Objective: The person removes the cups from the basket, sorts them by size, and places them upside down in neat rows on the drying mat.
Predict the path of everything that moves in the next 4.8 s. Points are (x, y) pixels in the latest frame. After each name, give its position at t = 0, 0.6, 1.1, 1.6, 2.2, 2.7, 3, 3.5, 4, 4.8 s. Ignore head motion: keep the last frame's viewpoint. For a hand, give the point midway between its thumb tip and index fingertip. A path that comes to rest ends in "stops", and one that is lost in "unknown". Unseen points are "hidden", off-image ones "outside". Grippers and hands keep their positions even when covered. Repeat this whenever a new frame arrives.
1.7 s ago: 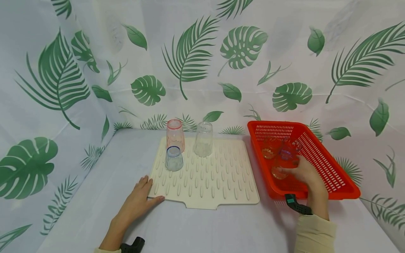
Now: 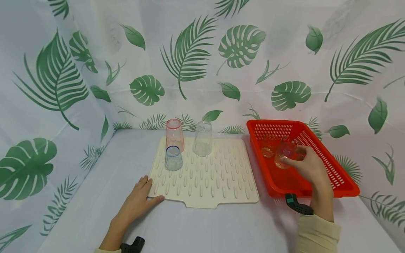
translucent green cup: (285, 155) (283, 156) (280, 156) (281, 150) (274, 145) (264, 145) (260, 145) (250, 146) (232, 153) (218, 162)
right hand: (296, 153) (289, 155) (285, 154) (291, 145) (287, 139) (275, 140) (272, 140) (259, 143) (241, 152) (226, 162)

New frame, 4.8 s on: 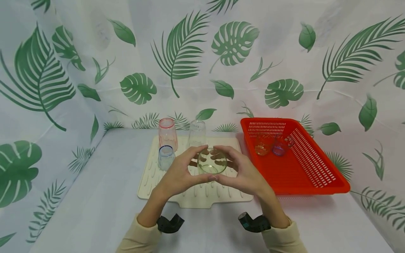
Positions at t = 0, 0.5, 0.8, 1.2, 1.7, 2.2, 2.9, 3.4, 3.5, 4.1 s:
translucent green cup: (212, 162) (208, 163) (206, 160) (201, 157) (206, 156) (212, 150) (206, 148) (200, 152) (198, 154) (197, 158)
left hand: (218, 161) (215, 161) (212, 159) (206, 156) (202, 161) (185, 165) (163, 181) (160, 184) stops
right hand: (220, 162) (216, 163) (210, 167) (207, 168) (217, 157) (224, 149) (216, 146) (209, 148) (208, 149) (205, 153)

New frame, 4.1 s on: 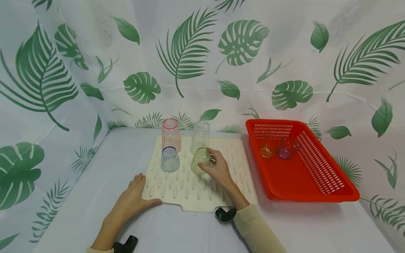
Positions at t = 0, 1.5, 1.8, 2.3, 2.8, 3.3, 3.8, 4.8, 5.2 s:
right hand: (210, 155) (224, 142) (232, 139) (249, 130) (268, 119) (278, 121) (278, 128) (276, 138) (275, 142)

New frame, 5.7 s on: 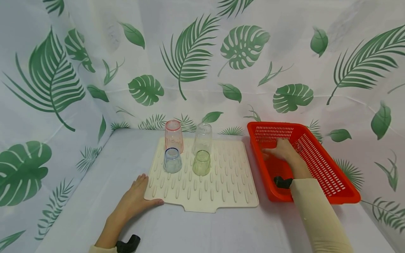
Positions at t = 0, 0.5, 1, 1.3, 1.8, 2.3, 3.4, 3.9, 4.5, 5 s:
translucent green cup: (268, 148) (268, 149) (269, 145) (268, 139) (269, 137) (269, 131) (248, 139) (241, 145) (236, 150) (235, 150)
right hand: (274, 148) (274, 151) (275, 144) (276, 138) (277, 134) (278, 128) (257, 138) (249, 144) (244, 149) (243, 149)

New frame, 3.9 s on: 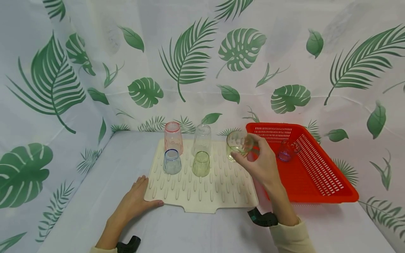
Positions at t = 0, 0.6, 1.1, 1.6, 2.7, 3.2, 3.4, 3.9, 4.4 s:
translucent green cup: (239, 145) (235, 149) (233, 150) (230, 151) (218, 160) (216, 163) (215, 164) (213, 165) (212, 165)
left hand: (164, 188) (163, 187) (168, 177) (183, 168) (217, 163) stops
right hand: (247, 144) (242, 149) (241, 149) (238, 151) (226, 159) (223, 163) (222, 163) (221, 165) (219, 165)

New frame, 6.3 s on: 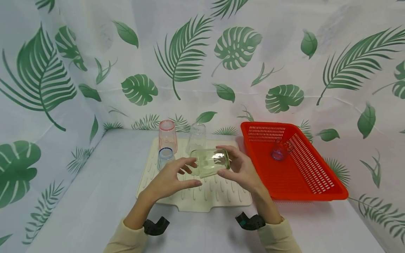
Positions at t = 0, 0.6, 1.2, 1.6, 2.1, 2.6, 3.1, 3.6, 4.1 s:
translucent green cup: (209, 162) (211, 163) (191, 161) (173, 169) (164, 177) stops
left hand: (206, 170) (162, 170) (155, 184) (156, 189) stops
right hand: (223, 158) (219, 155) (200, 154) (181, 164) (171, 169) (168, 171) (168, 172) (170, 169) (178, 158)

